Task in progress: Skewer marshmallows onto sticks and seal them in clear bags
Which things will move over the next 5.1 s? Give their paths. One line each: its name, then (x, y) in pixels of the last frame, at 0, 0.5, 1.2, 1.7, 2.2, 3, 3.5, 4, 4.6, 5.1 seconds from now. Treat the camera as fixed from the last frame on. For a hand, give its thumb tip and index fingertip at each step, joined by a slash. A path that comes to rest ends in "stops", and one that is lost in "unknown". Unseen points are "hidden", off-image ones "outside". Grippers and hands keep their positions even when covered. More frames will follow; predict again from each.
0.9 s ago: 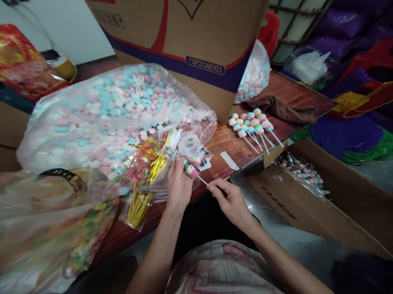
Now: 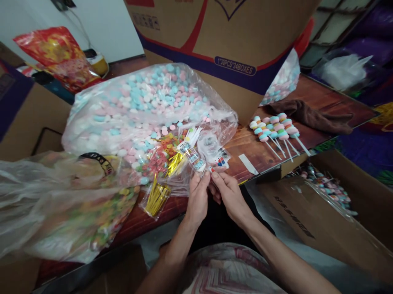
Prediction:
pastel marshmallow skewer: (199, 164) (141, 169) (164, 159) (192, 154) (204, 154) (213, 159) (212, 152) (246, 165) outside hidden
clear printed candy bag: (196, 160) (138, 166) (163, 156) (192, 151) (205, 151) (214, 156) (212, 149) (246, 162) outside hidden
gold twist tie: hidden hidden (184, 154) (191, 170) (194, 167) (214, 177) (233, 181) (255, 186) hidden hidden
clear printed candy bag: hidden hidden hidden hidden hidden hidden hidden hidden (222, 148) (216, 156)
right hand: (211, 174)/(214, 186) (185, 168)/(180, 173) (188, 150)/(189, 150) (197, 168)/(198, 169) (206, 168)/(206, 174) (218, 174)/(213, 179) (218, 172)/(213, 177) (262, 184)/(251, 187) (346, 180)/(333, 176) (237, 173)/(230, 174)

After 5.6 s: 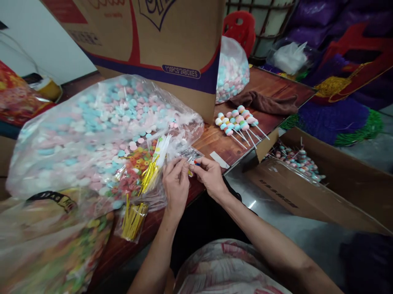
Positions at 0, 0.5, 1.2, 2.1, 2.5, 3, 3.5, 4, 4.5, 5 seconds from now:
clear printed candy bag: (189, 161) (192, 166) (193, 172) (194, 176) (191, 177) (189, 178) (191, 180) (192, 182) (188, 182) (188, 181)
left hand: (185, 163)/(188, 160) (191, 169)/(195, 171) (186, 169)/(191, 173) (193, 173)/(191, 173) (186, 169)/(176, 164) (185, 169)/(174, 164) (192, 171)/(190, 166) (189, 170)/(188, 170) stops
right hand: (190, 163)/(191, 166) (199, 169)/(203, 173) (202, 171)/(209, 182) (199, 172)/(206, 181) (214, 162)/(210, 178) (207, 180)/(199, 176) (192, 186)/(190, 183) (188, 196)/(191, 194) (189, 190)/(198, 194) (188, 188)/(192, 192)

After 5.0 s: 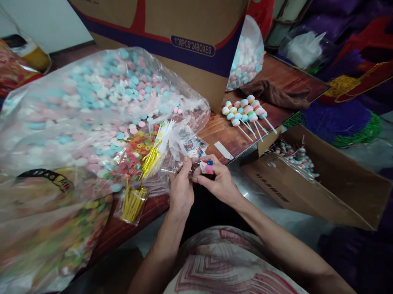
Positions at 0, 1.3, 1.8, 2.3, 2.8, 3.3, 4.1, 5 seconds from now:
pastel marshmallow skewer: (230, 116) (230, 116) (230, 116) (230, 116) (230, 116) (230, 116) (230, 116) (221, 138)
clear printed candy bag: (192, 168) (189, 164) (189, 164) (189, 159) (191, 162) (189, 160) (189, 147) (179, 150)
left hand: (192, 154)/(192, 156) (191, 163)/(190, 164) unknown
right hand: (192, 175)/(195, 179) (196, 166)/(197, 171) (195, 164)/(196, 169) (200, 158)/(196, 165) (200, 160)/(193, 160) (197, 161)/(191, 158) (209, 143)/(208, 154) (245, 147)/(241, 150)

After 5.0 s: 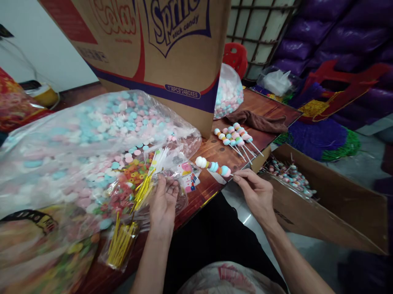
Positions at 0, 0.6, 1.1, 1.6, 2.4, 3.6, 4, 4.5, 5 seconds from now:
pastel marshmallow skewer: (214, 167) (212, 179) (211, 187) (209, 182) (209, 183) (212, 172) (204, 184) (203, 192) (193, 192)
left hand: (161, 174)/(165, 178) (164, 176)/(165, 182) (170, 177)/(169, 178) (165, 175)/(166, 178) (167, 177)/(167, 177) (163, 176)/(166, 183) (160, 177)/(163, 182) (165, 177)/(166, 183) (165, 176)/(173, 175)
right hand: (236, 175)/(233, 177) (241, 184)/(234, 188) (233, 186)/(229, 189) (234, 186)/(229, 189) (233, 188)/(229, 193) (223, 189)/(221, 195) (225, 194)/(224, 202) (226, 195)/(224, 202) (215, 201)/(213, 207)

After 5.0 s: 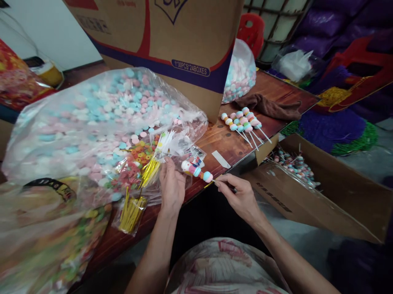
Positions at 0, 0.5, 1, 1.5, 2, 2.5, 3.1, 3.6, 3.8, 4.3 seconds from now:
pastel marshmallow skewer: (197, 171) (195, 173) (192, 168) (191, 175) (192, 174) (191, 173) (190, 181) (190, 179) (189, 177) (184, 174)
clear printed candy bag: (180, 164) (183, 163) (182, 156) (178, 165) (176, 162) (178, 161) (176, 171) (180, 173) (179, 171) (177, 170)
left hand: (170, 154)/(178, 155) (183, 154)/(190, 160) (192, 159)/(197, 165) (178, 154)/(181, 158) (188, 158)/(190, 164) (190, 159)/(193, 161) (171, 153)/(174, 162) (178, 154)/(180, 162) (184, 155)/(184, 164) (184, 156)/(186, 166)
right hand: (218, 181)/(215, 187) (208, 185)/(206, 190) (202, 178)/(201, 185) (204, 183)/(203, 191) (203, 183)/(203, 190) (203, 181)/(202, 188) (205, 185)/(207, 193) (203, 184)/(206, 193) (204, 187)/(206, 195) (200, 186)/(196, 191)

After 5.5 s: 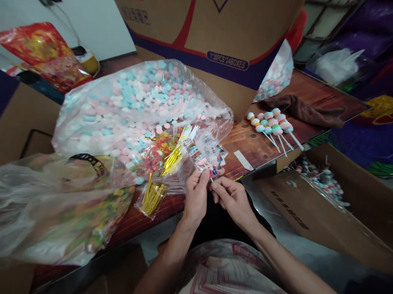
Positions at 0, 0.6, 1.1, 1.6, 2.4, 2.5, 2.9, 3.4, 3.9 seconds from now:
pastel marshmallow skewer: (200, 160) (146, 168) (139, 163) (147, 161) (141, 162) (143, 162) (145, 161) (148, 157) (147, 158)
clear printed candy bag: (196, 154) (143, 165) (137, 160) (146, 158) (140, 159) (141, 159) (143, 157) (146, 154) (145, 155)
gold twist tie: hidden hidden hidden hidden hidden hidden (165, 138) (174, 151) (181, 150)
left hand: (212, 168)/(215, 172) (157, 178)/(160, 185) (148, 176)/(148, 183) (152, 173)/(153, 181) (149, 175)/(143, 179) (150, 175)/(143, 179) (153, 173)/(146, 177) (155, 166)/(152, 171) (155, 167)/(152, 172)
right hand: (212, 182)/(216, 196) (171, 182)/(176, 197) (174, 155)/(173, 158) (170, 160)/(170, 164) (170, 153)/(167, 156) (172, 152)/(166, 152) (172, 144)/(164, 139) (176, 145)/(181, 147) (184, 150)/(178, 148)

